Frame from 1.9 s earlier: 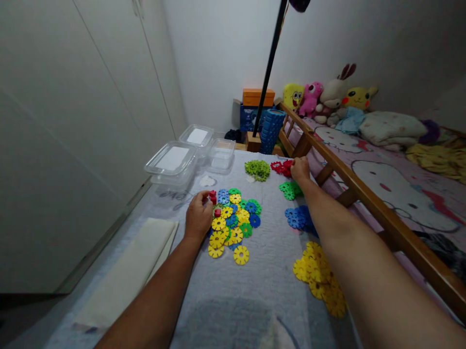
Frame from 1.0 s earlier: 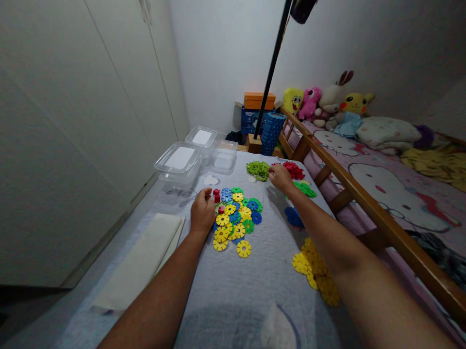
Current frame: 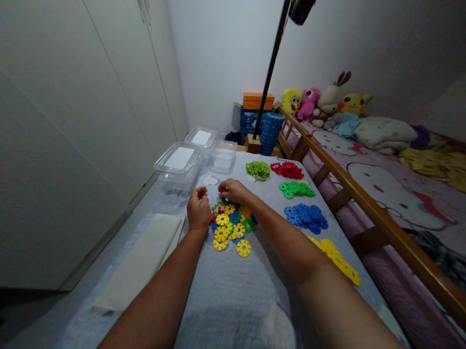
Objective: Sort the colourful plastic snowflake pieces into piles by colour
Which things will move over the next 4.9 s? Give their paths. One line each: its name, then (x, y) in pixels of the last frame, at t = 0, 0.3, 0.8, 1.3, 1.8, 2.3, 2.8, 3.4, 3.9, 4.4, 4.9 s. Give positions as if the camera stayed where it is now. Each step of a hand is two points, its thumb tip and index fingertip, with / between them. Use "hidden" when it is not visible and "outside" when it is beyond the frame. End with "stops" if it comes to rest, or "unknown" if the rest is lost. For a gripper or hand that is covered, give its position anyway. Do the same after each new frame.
small red plastic piece: (221, 195) (252, 181) (289, 166) (289, 165) (288, 166) hidden hidden hidden hidden hidden hidden
right hand: (221, 195)/(218, 194) (232, 186)/(230, 184) (289, 165)/(287, 164) (292, 165)/(289, 163) (292, 165)/(289, 162) (277, 174)/(271, 170) (258, 170)/(260, 167) (249, 170)/(255, 163) (252, 175)/(256, 163) (256, 180)/(254, 176) (232, 185)/(227, 182)

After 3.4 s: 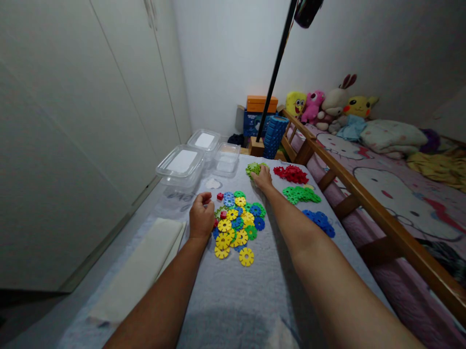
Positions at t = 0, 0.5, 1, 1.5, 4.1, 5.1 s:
left hand: (211, 202)/(211, 196) (212, 203)/(212, 196) (212, 203)/(212, 196) (211, 203)/(212, 196) (213, 203)/(213, 197) (203, 197)/(207, 195)
right hand: (252, 174)/(258, 166) (255, 179)/(259, 166) (259, 184)/(258, 180) (235, 189)/(230, 185) (286, 181)/(280, 179) (223, 216)/(220, 214)

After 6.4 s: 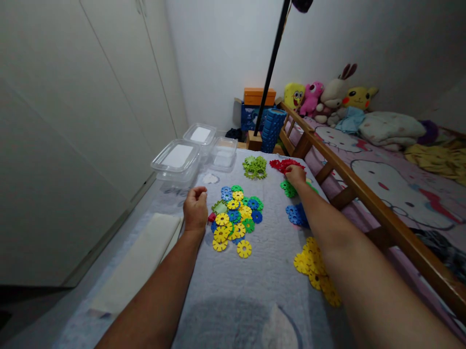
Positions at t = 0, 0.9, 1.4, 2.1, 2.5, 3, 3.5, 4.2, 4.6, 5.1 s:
small red plastic piece: (212, 217) (212, 217) (211, 216) (291, 168) (289, 169) (291, 169) hidden hidden hidden hidden
lime green gear piece: (219, 207) (219, 207) (219, 207) (219, 207) (219, 207) (219, 207) (219, 207) (218, 208) (225, 189) (261, 168)
left hand: (205, 194)/(205, 191) (205, 194)/(205, 190) (195, 192)/(196, 190) (198, 193)/(197, 189) (199, 193)/(198, 190) (200, 193)/(198, 190) stops

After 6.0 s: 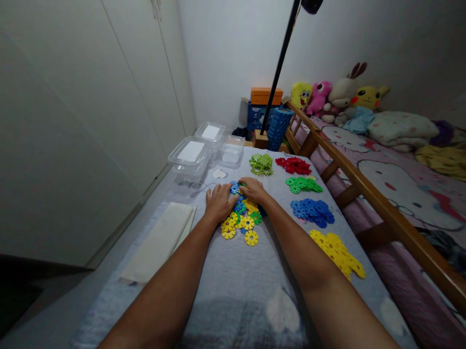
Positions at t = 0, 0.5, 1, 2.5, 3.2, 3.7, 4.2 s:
blue snowflake piece: hidden hidden hidden (272, 220) (272, 219) (311, 209) hidden
left hand: (236, 197)/(234, 187) (242, 200)/(244, 192) (239, 199)/(238, 193) (234, 197)/(234, 195) stops
right hand: (240, 188)/(236, 185) (260, 195)/(254, 191) (272, 220)/(270, 214) (292, 206)/(290, 205) (276, 220)/(276, 217) (314, 209)/(313, 208) (302, 207)/(300, 207)

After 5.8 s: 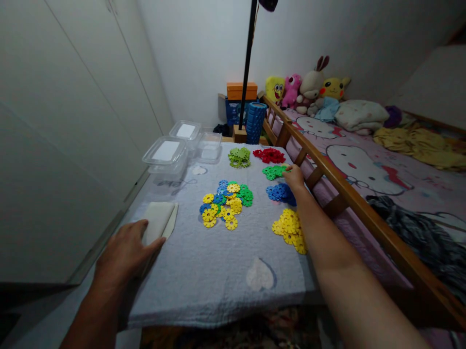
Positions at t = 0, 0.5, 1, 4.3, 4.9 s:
left hand: (160, 234)/(148, 223) (159, 232)/(147, 222) (150, 229)/(141, 224) unknown
right hand: (285, 174)/(285, 171) (287, 174)/(286, 171) (254, 189)/(253, 189) (245, 215)/(244, 211) (243, 206)/(239, 207)

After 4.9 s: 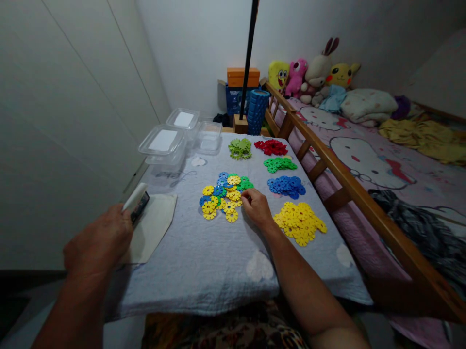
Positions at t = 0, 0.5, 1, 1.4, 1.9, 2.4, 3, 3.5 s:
yellow snowflake piece: (237, 202) (237, 202) (233, 196) (232, 195) (249, 195) (295, 203) (305, 211) hidden
folded white cloth: (146, 226) (147, 226) (147, 226) (150, 225) (155, 217) (157, 215) (155, 213) (137, 223)
left hand: (129, 210)/(126, 220) (130, 210)/(128, 219) (129, 212)/(127, 219) (136, 216)/(136, 221) (156, 223)/(147, 217) (159, 222)/(156, 210) (162, 223)/(161, 223) (178, 223)/(173, 219)
right hand: (244, 198)/(240, 200) (246, 197)/(242, 196) (236, 201)/(234, 194) (237, 198)/(234, 198) (254, 194)/(251, 197) (300, 202)/(298, 203) (311, 214)/(307, 215) (276, 203)/(274, 202)

